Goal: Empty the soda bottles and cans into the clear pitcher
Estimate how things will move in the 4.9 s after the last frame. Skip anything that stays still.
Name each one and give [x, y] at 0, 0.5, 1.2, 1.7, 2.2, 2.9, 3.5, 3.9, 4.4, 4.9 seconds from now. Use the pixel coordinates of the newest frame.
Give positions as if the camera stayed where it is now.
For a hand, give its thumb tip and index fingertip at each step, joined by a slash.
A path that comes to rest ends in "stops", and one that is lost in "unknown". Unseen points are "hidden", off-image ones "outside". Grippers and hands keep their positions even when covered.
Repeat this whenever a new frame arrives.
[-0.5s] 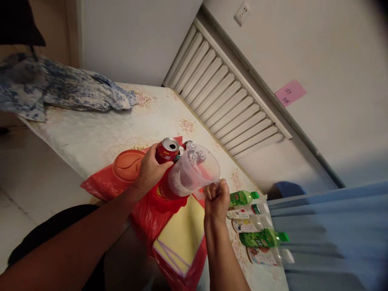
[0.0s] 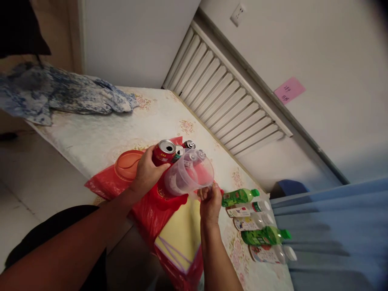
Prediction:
red soda can: [163, 153] [151, 183] [226, 265] [236, 261] [246, 232] [233, 213] [230, 207] stops
left hand: [168, 163]/[160, 146] [157, 191]/[145, 170] [209, 275]/[212, 231] [215, 257]/[218, 230] [188, 219]/[188, 222] [189, 219]/[190, 222] [188, 218]/[188, 219] [188, 218]/[188, 220] [188, 218]/[188, 220] [187, 219]/[188, 223]
right hand: [215, 182]/[209, 196] [219, 193]/[217, 188] [216, 280]/[218, 240] [223, 267]/[227, 241] [237, 231]/[241, 223] [225, 215]/[231, 209] [222, 212]/[227, 208] [221, 211]/[227, 206] [221, 211]/[227, 206] [224, 228]/[222, 228]

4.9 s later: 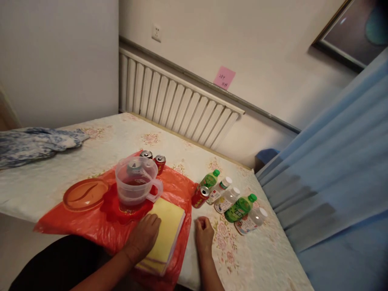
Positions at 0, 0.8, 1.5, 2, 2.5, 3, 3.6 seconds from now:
clear plastic pitcher: [136, 182] [136, 182] [136, 182] [136, 182] [136, 182] [135, 184] [140, 171]
red soda can: [159, 164] [159, 164] [167, 164] [178, 193] [166, 218] [160, 231] [154, 234]
left hand: [156, 226]/[160, 230] [165, 215]/[170, 216] [166, 218]/[173, 213] [170, 220]/[170, 198] [159, 239]/[172, 215] [145, 253]/[165, 225] [137, 255]/[161, 226]
right hand: [199, 219]/[198, 221] [169, 173]/[171, 163] [165, 169]/[166, 158] [185, 195]/[180, 179] [165, 225]/[167, 200] [156, 186]/[153, 193] [162, 165]/[168, 178]

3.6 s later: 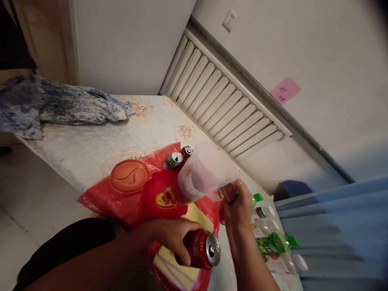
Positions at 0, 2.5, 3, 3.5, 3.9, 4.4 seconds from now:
clear plastic pitcher: [202, 174] [226, 212] stops
red soda can: [201, 249] hidden hidden [188, 188] stops
right hand: [235, 179]/[236, 195] [246, 192]/[252, 207] [244, 190]/[250, 204] stops

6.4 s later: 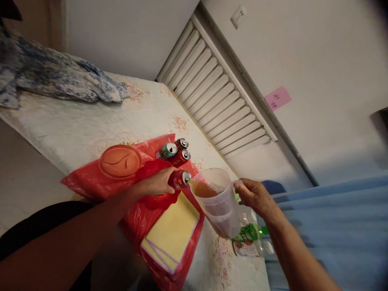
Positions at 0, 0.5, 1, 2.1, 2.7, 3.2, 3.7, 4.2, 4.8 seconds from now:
clear plastic pitcher: [218, 202] [217, 202] [218, 202] [213, 198] [198, 175] [181, 171] [181, 173] [186, 174] [186, 174]
red soda can: [179, 179] [179, 180] [180, 180] [180, 178] [171, 156] [158, 147] [151, 156] [149, 187] [198, 236]
left hand: [173, 190]/[181, 177] [173, 190]/[182, 177] [172, 190]/[181, 178] [173, 189]/[181, 175] [172, 167]/[169, 148] [163, 157]/[155, 140] [158, 165]/[148, 147] [156, 198]/[143, 176] [193, 248]/[196, 221]
right hand: [233, 183]/[238, 195] [232, 182]/[238, 194] [232, 183]/[237, 195] [238, 187]/[241, 202] [236, 175]/[231, 192] [209, 179]/[205, 194] [207, 183]/[201, 196] [213, 192]/[206, 187] [194, 252]/[199, 227]

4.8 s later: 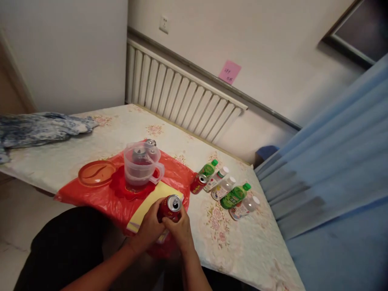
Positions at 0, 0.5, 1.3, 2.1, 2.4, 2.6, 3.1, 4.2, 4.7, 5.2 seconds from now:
red soda can: [170, 209] [201, 204] [208, 198] [207, 196] [208, 196] [208, 195] [208, 194] stops
left hand: [167, 219]/[167, 199] [168, 202]/[168, 192] [167, 200]/[167, 197] stops
right hand: [164, 219]/[169, 201] [198, 208]/[201, 202] [204, 201]/[210, 195] [205, 201]/[209, 194] [200, 199]/[208, 196] [203, 199]/[210, 195] stops

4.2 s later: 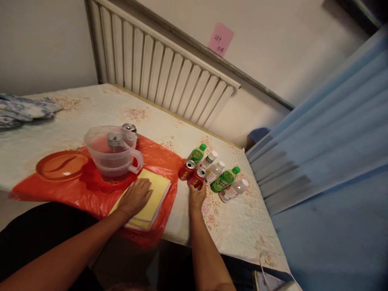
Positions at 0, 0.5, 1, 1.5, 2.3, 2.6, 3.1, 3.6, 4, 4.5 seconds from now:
right hand: [192, 184]/[201, 179] [192, 183]/[201, 178] [193, 183]/[201, 179] [193, 183]/[200, 179] [192, 183]/[200, 178] [192, 183]/[200, 178] [183, 189]/[182, 181] [178, 186]/[177, 178] [179, 187]/[177, 179] [198, 187]/[201, 182]

